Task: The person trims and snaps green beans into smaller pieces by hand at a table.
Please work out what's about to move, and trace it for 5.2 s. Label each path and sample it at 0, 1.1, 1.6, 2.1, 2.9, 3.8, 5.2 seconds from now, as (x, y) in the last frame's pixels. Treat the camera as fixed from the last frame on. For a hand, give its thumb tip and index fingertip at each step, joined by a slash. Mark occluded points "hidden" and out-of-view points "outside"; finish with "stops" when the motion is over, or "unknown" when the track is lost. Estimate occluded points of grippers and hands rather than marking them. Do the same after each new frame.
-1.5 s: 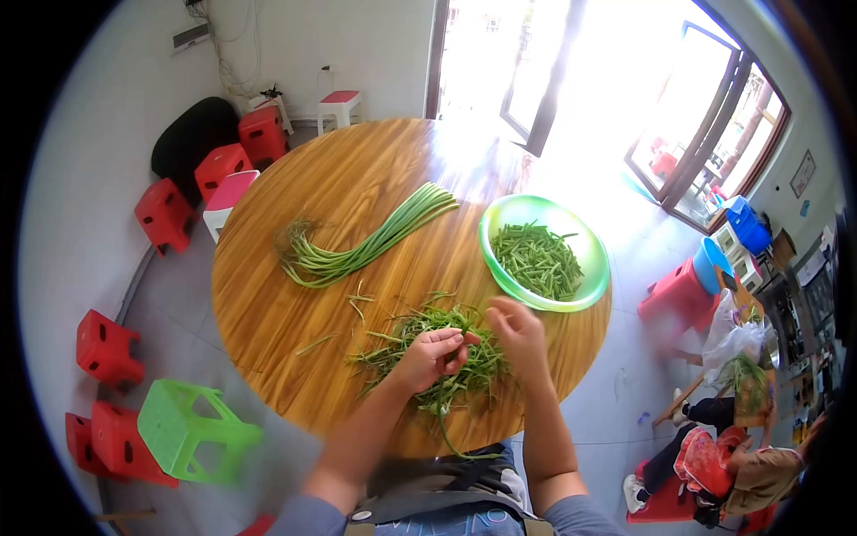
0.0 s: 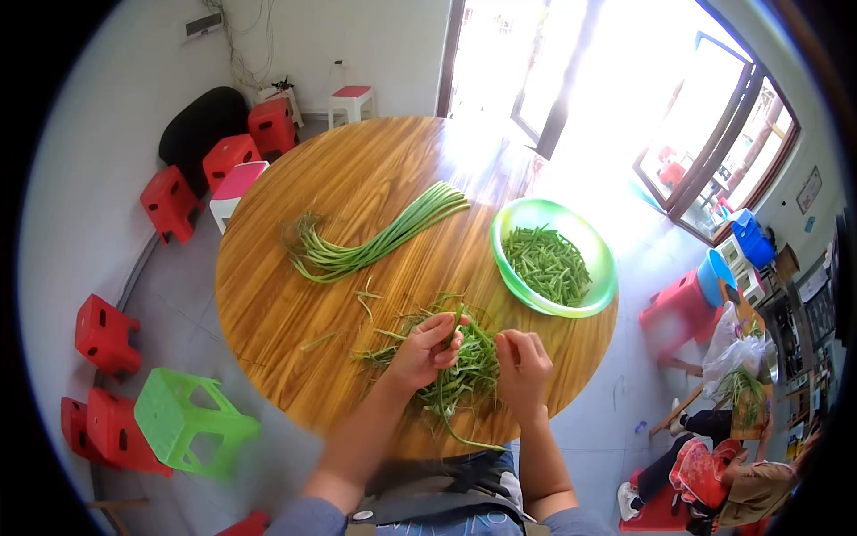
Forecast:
long green bean stalk: (441, 395) (440, 410) (453, 392) (464, 391) (460, 402) (448, 393) (459, 392)
left hand: (447, 317)/(464, 320) (472, 340)/(480, 353) (461, 328)/(481, 336) (460, 333)/(471, 333) (456, 327)/(466, 345) (441, 328)/(454, 342) (457, 332)/(461, 346)
right hand: (501, 341)/(505, 333) (481, 345)/(484, 336) (533, 309)/(544, 293) (480, 352)/(480, 345) (502, 353)/(509, 352) (515, 348)/(518, 342) (518, 346)/(518, 345)

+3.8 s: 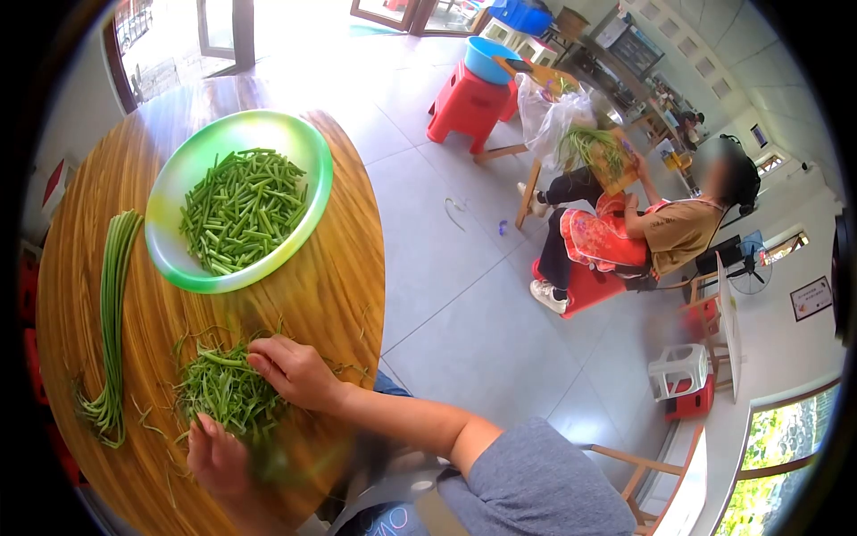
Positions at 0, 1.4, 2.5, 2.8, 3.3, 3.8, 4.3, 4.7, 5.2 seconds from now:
long green bean stalk: (254, 469) (254, 474) (244, 472) (241, 467) (225, 437) (247, 482) (257, 479) (260, 475) (243, 486)
left hand: (188, 418)/(205, 425) (189, 427)/(207, 436) (204, 418)/(220, 421) (213, 426)/(231, 434) (213, 432)/(227, 420) (209, 435)/(224, 434) (217, 434)/(234, 436) (212, 421)/(226, 429) (189, 424)/(201, 411)
right hand: (258, 363)/(256, 351) (258, 357)/(260, 350) (243, 387)/(234, 371) (226, 429)/(216, 422) (209, 396)/(202, 397) (203, 393)/(191, 401) (206, 397)/(200, 401) (230, 445)/(210, 436) (226, 336)/(219, 313)

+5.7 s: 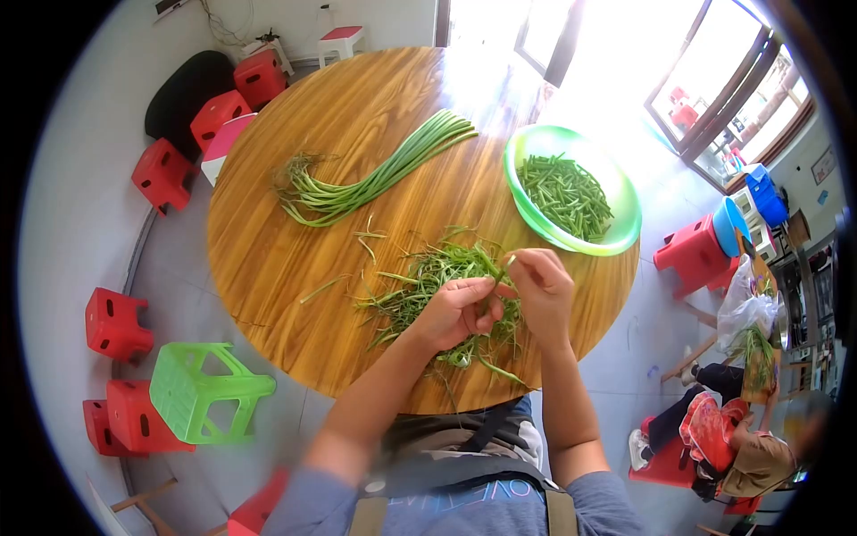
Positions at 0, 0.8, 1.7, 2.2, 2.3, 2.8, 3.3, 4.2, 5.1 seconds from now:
long green bean stalk: (479, 328) (461, 325) (468, 346) (461, 346) (466, 335) (470, 332) (465, 349) (481, 331) (469, 335)
left hand: (491, 280)/(503, 295) (462, 263)/(482, 270) (491, 290)/(497, 304) (499, 298)/(493, 313) (502, 296)/(498, 312) (504, 300)/(507, 306) (496, 297)/(494, 310) (513, 304)/(505, 304) (462, 257)/(469, 268)
right hand: (512, 264)/(514, 256) (520, 295)/(524, 268) (486, 295)/(488, 287) (515, 281)/(519, 278) (515, 284)/(516, 284) (517, 285)/(506, 287) (500, 300)/(501, 288) (521, 294)/(509, 278) (531, 308)/(528, 297)

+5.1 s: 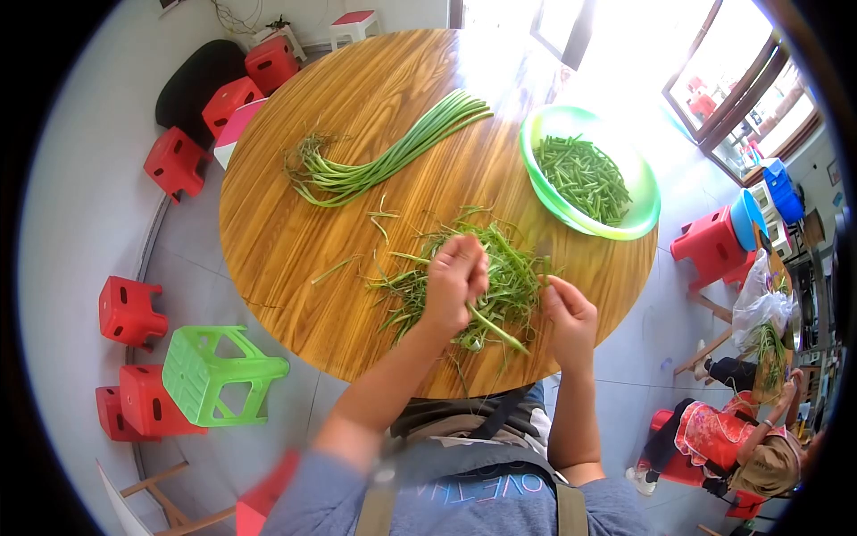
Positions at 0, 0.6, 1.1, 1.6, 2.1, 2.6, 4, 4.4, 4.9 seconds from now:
long green bean stalk: (482, 318) (485, 317) (483, 335) (504, 311) (505, 303) (493, 314) (485, 320) (494, 309) (489, 317)
left hand: (475, 235)/(482, 247) (527, 287)/(526, 292) (525, 289)/(533, 292) (529, 292)/(536, 274) (519, 285)/(519, 276) (515, 273)/(519, 279) (517, 269)/(526, 276) (525, 280)/(527, 275) (508, 266)/(514, 269)
right hand: (546, 291)/(544, 279) (544, 295)/(546, 283) (547, 286)/(537, 282) (557, 285)/(549, 283) (532, 293)/(537, 284) (533, 285)/(537, 276) (615, 271)/(609, 263) (571, 273)/(557, 272) (519, 284)/(515, 285)

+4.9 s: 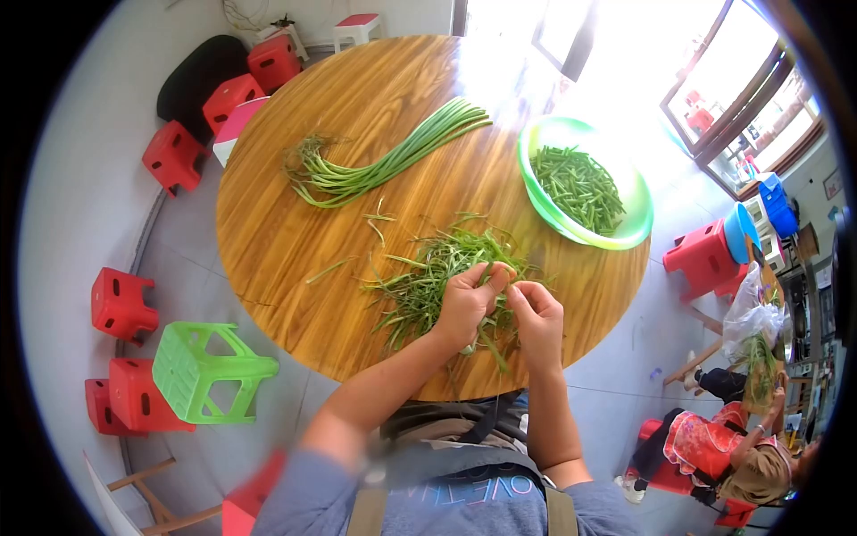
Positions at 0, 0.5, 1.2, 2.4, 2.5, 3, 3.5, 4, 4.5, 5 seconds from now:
long green bean stalk: (482, 322) (481, 321) (474, 323) (472, 326) (477, 324) (492, 315) (488, 326) (488, 297) (477, 294) (488, 289)
left hand: (501, 272)/(507, 275) (506, 267)/(512, 283) (492, 261)/(507, 288) (490, 256)/(502, 276) (497, 263)/(507, 284) (520, 290)/(525, 289) (517, 288)/(524, 300) (482, 244)/(496, 253) (472, 244)/(494, 262) (487, 258)/(504, 281)
right hand: (512, 290)/(509, 291) (531, 292)/(532, 272) (528, 251)/(528, 229) (525, 287)/(534, 270) (505, 291)/(519, 265) (542, 282)/(540, 283) (537, 282)/(535, 291) (541, 309)/(544, 311) (528, 279)/(538, 279) (520, 269)/(515, 270)

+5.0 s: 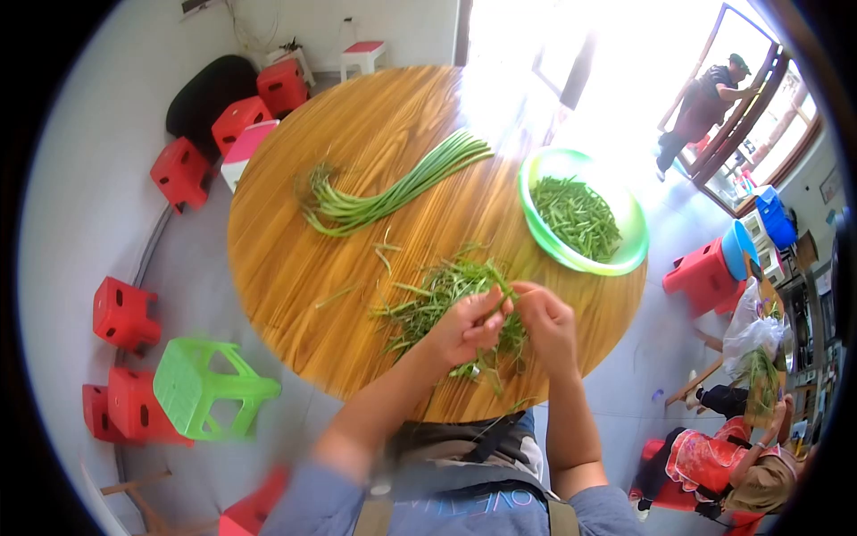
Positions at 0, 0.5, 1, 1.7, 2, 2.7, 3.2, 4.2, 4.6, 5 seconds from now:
long green bean stalk: (490, 315) (505, 343) (502, 344) (470, 330) (480, 302) (496, 312) (484, 309) (495, 319) (481, 332) (470, 341)
left hand: (489, 286)/(505, 307) (515, 316)/(525, 333) (518, 318)/(522, 333) (481, 290)/(489, 308) (480, 278)/(496, 293) (488, 294)/(499, 311) (485, 281)/(493, 288) (492, 291)/(492, 314) (497, 294)/(502, 311) (496, 291)/(502, 310)
right hand: (520, 297)/(515, 297) (553, 285)/(538, 289) (540, 312)/(544, 299) (526, 332)/(526, 323) (585, 251)/(601, 231) (518, 308)/(520, 299) (503, 311)/(511, 309) (512, 317)/(519, 317) (549, 299)/(550, 290) (562, 301)/(544, 281)

